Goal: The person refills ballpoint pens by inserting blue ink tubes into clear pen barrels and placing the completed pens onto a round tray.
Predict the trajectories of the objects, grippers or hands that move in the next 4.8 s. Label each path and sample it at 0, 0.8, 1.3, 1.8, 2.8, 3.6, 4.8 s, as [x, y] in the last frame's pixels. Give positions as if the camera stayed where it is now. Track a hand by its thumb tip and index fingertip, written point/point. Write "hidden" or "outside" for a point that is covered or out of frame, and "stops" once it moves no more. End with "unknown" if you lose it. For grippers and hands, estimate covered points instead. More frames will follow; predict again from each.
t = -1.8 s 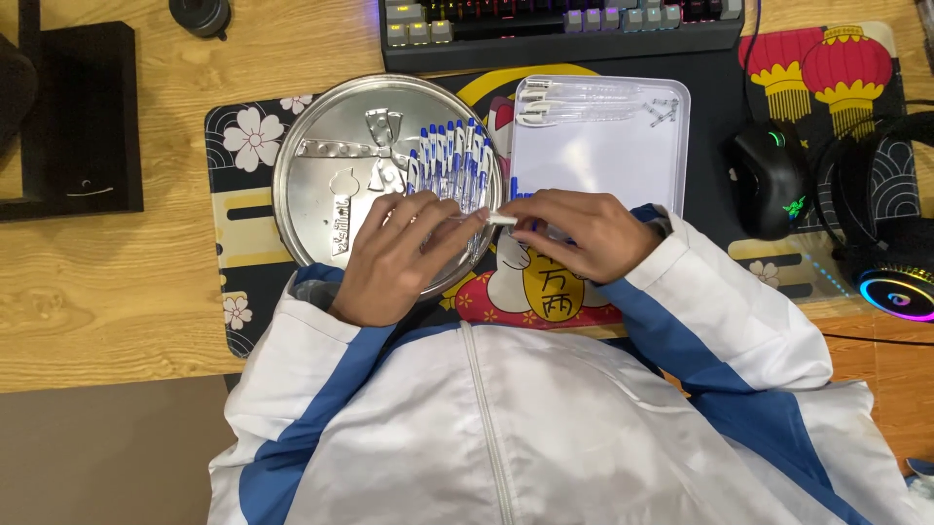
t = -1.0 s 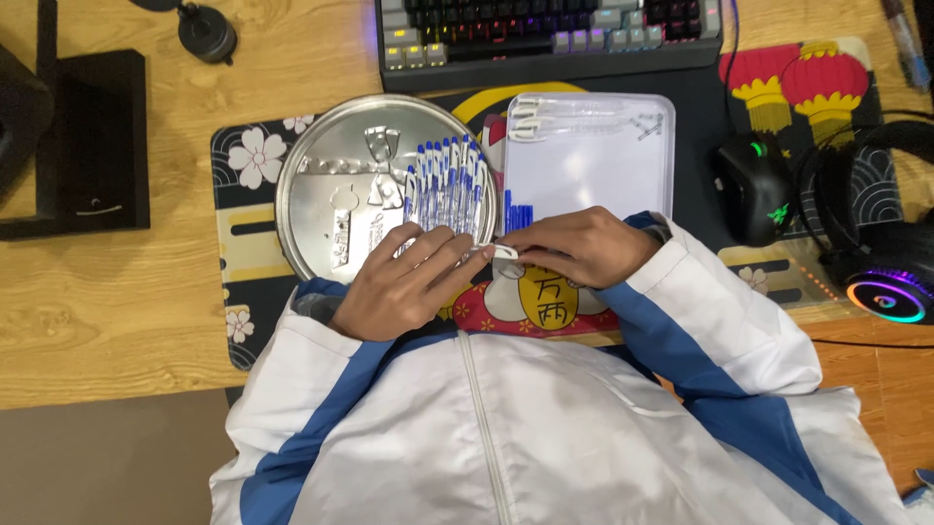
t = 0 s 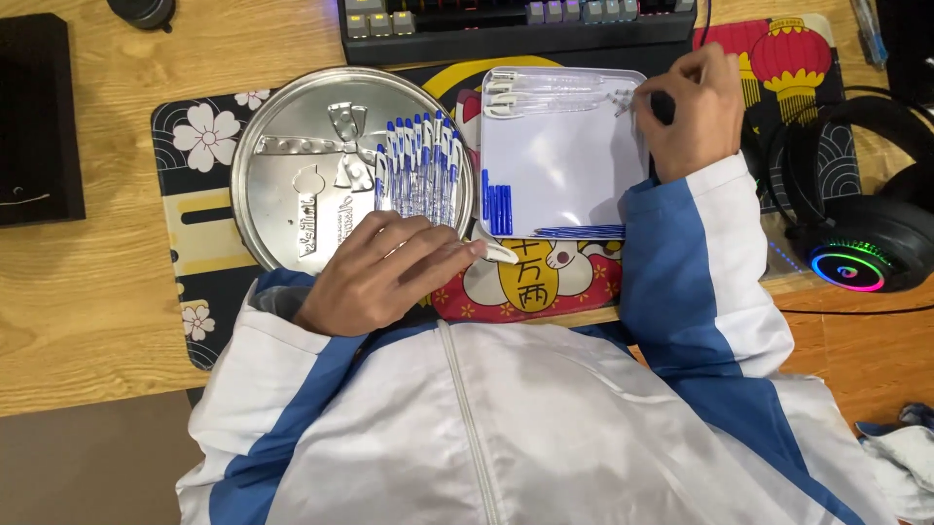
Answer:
clear pen barrel with white clip: [492, 251] [486, 244] [476, 240] [474, 238] hidden [511, 133] [509, 124]
left hand: [454, 251]/[478, 241] [441, 253]/[465, 235] [438, 252]/[465, 229] [445, 250]/[470, 226] [426, 228]/[455, 195] [434, 242]/[462, 213] [371, 200]/[354, 159]
right hand: [636, 90]/[645, 85] [640, 99]/[652, 72] [627, 105]/[641, 73] [509, 235]/[484, 213] [512, 167]/[503, 159] [524, 163]/[529, 156] [506, 175]/[509, 172]

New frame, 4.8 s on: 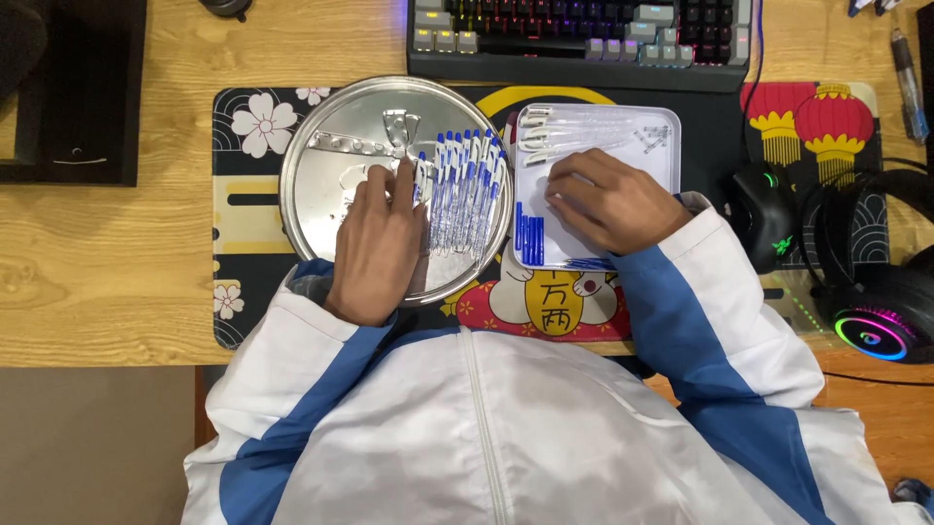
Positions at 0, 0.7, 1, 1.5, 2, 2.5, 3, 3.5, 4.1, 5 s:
clear pen barrel with white clip: [420, 197] [475, 201] [492, 210] [484, 213] [488, 211] [502, 226] [524, 251] [475, 204] stops
short blue pen plunger: hidden [482, 165] [506, 188] [498, 182] [499, 186] [526, 209] [517, 191] [508, 172] [503, 168] [501, 165]
left hand: [416, 204]/[407, 163] [437, 218]/[468, 165] [475, 236]/[501, 183] [460, 232]/[492, 170] [452, 236]/[493, 176] [461, 237]/[506, 196] [489, 261]/[534, 236] [463, 231]/[481, 199] [472, 222]/[482, 187] [465, 223]/[474, 181]
right hand: [549, 198]/[552, 195] [498, 269]/[487, 263] [493, 277]/[477, 270] [477, 279]/[467, 274] [467, 285]/[463, 280] [529, 234]/[519, 271] [541, 230]/[572, 272] [567, 210]/[574, 249] [482, 277]/[499, 285] [471, 270]/[486, 281]

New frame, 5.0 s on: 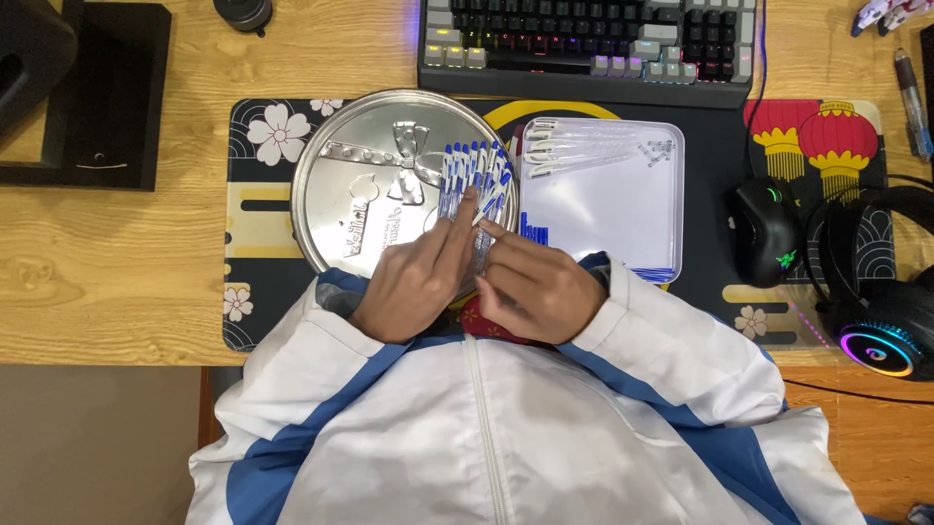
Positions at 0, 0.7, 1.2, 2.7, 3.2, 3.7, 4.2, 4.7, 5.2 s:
clear pen barrel with white clip: [482, 216] [511, 249] [481, 230] [488, 226] stops
short blue pen plunger: [505, 178] [540, 240] [605, 189] [544, 245] [541, 240] [546, 244] [538, 243] stops
left hand: [469, 234]/[478, 193] [494, 258]/[516, 233] [468, 251]/[483, 227] [482, 244]/[488, 219] [482, 243]/[488, 217] [480, 244]/[486, 218] [480, 244]/[490, 221] stops
right hand: [474, 279]/[488, 291] [541, 211]/[557, 278] [635, 163]/[620, 211] [544, 263]/[549, 262] [536, 261]/[549, 265] [559, 250]/[554, 219] [551, 260]/[530, 207] [548, 261]/[523, 219] [535, 257]/[520, 223]

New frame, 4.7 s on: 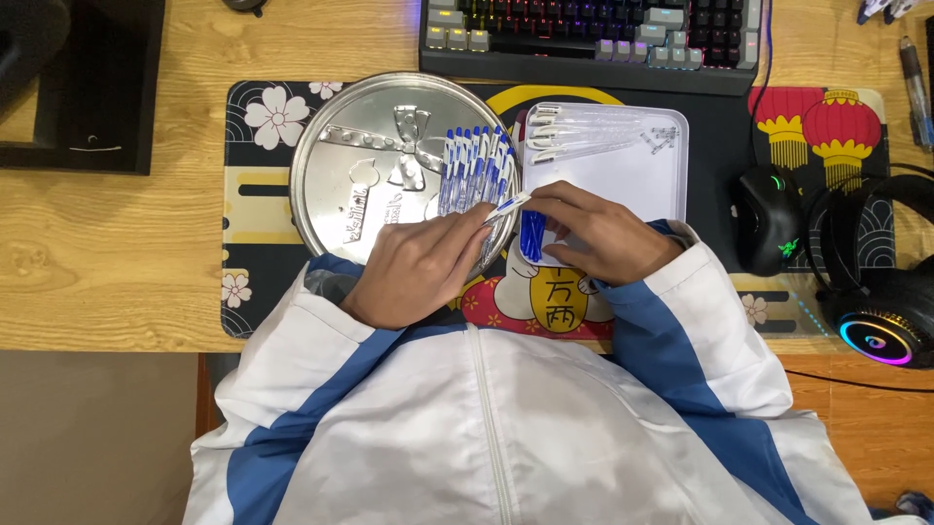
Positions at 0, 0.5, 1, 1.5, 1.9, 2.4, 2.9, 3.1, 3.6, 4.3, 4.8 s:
thin blue ink tube: hidden hidden hidden hidden hidden hidden hidden hidden hidden [525, 224] [560, 202]
left hand: [486, 230]/[496, 208] [485, 234]/[494, 209] [485, 234]/[494, 209] [483, 235]/[492, 210] [484, 233]/[493, 208] [484, 233]/[493, 208] [485, 234]/[494, 209] [485, 233]/[494, 210] [488, 234]/[498, 212] [474, 225]/[500, 221] [455, 219]/[484, 202]
right hand: [549, 248]/[524, 205] [536, 244]/[522, 210] [540, 234]/[527, 197] [545, 228]/[535, 189] [569, 206]/[561, 174] [553, 231]/[540, 197] [537, 232]/[529, 200] [539, 231]/[529, 203] [543, 230]/[535, 204] [529, 233]/[514, 215] [597, 208]/[590, 200]

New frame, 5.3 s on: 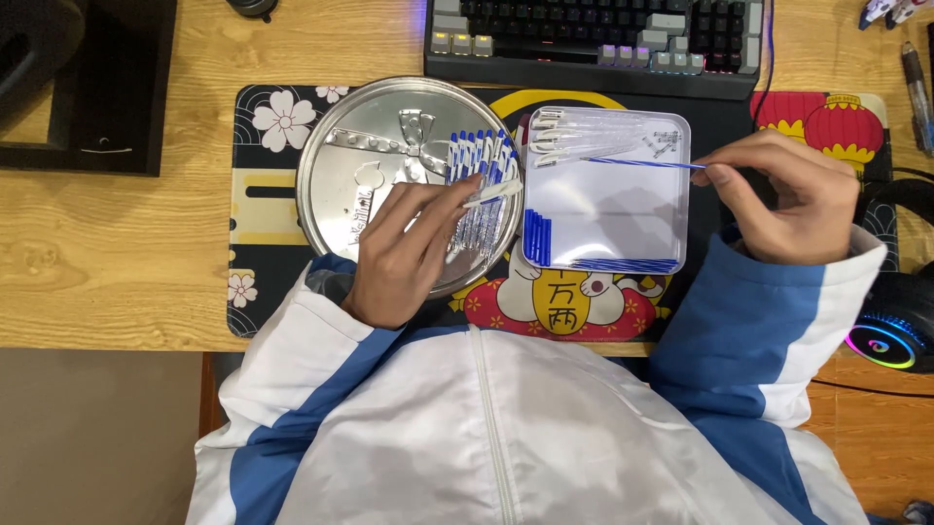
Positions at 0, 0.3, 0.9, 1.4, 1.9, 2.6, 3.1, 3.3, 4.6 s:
clear pen barrel with white clip: [479, 197] [475, 196] [493, 211] [502, 220] [502, 217] [498, 215] [500, 214] [500, 214] [520, 240]
thin blue ink tube: [642, 163] [661, 169] [639, 194] [619, 200] [622, 211] [623, 224] [627, 257] [621, 258] hidden
left hand: [455, 208]/[470, 178] [458, 213]/[472, 183] [472, 221]/[492, 197] [482, 231]/[505, 210] [485, 229]/[507, 206] [483, 228]/[502, 206] [480, 225]/[498, 199] [481, 225]/[499, 202] [491, 245]/[517, 236]
right hand: [708, 157]/[703, 163] [715, 164]/[719, 163] [640, 208]/[639, 178] [621, 202]/[615, 190] [621, 213]/[601, 198] [625, 228]/[613, 211] [634, 260]/[622, 252] [637, 270]/[620, 252] [538, 252]/[522, 227]

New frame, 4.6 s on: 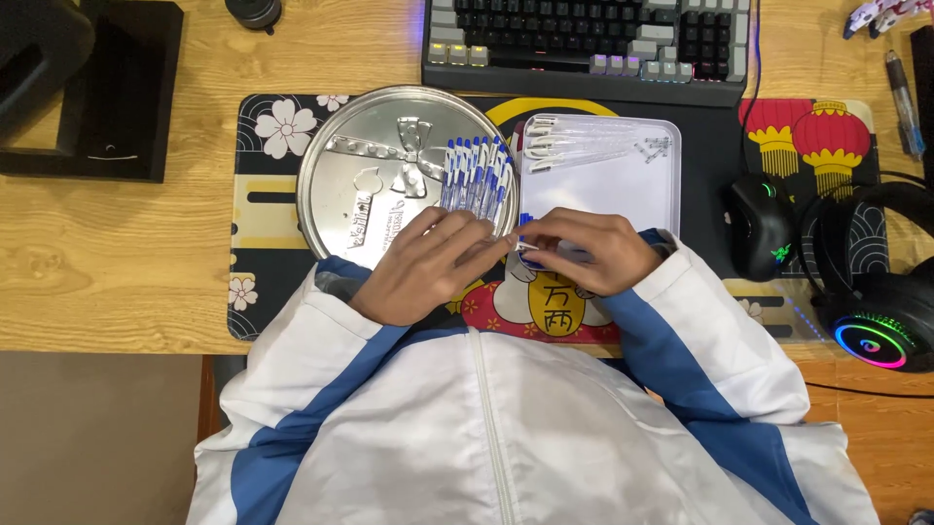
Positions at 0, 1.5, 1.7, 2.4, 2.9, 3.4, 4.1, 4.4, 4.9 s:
clear pen barrel with white clip: [515, 245] [512, 233] [512, 234] [519, 241] [585, 168] [576, 185] [571, 173] stops
left hand: [487, 250]/[511, 240] [482, 232]/[508, 216] [476, 234]/[507, 217] [484, 252]/[506, 235] [484, 240]/[498, 218] [485, 241]/[497, 228] [483, 240]/[496, 227] [486, 241]/[496, 229] [481, 236]/[490, 223]
right hand: [533, 256]/[516, 232] [671, 125]/[684, 120] [673, 133]/[683, 128] [529, 251]/[512, 228] [621, 166]/[621, 161] [616, 183]/[619, 174] [596, 173]/[601, 168] stops

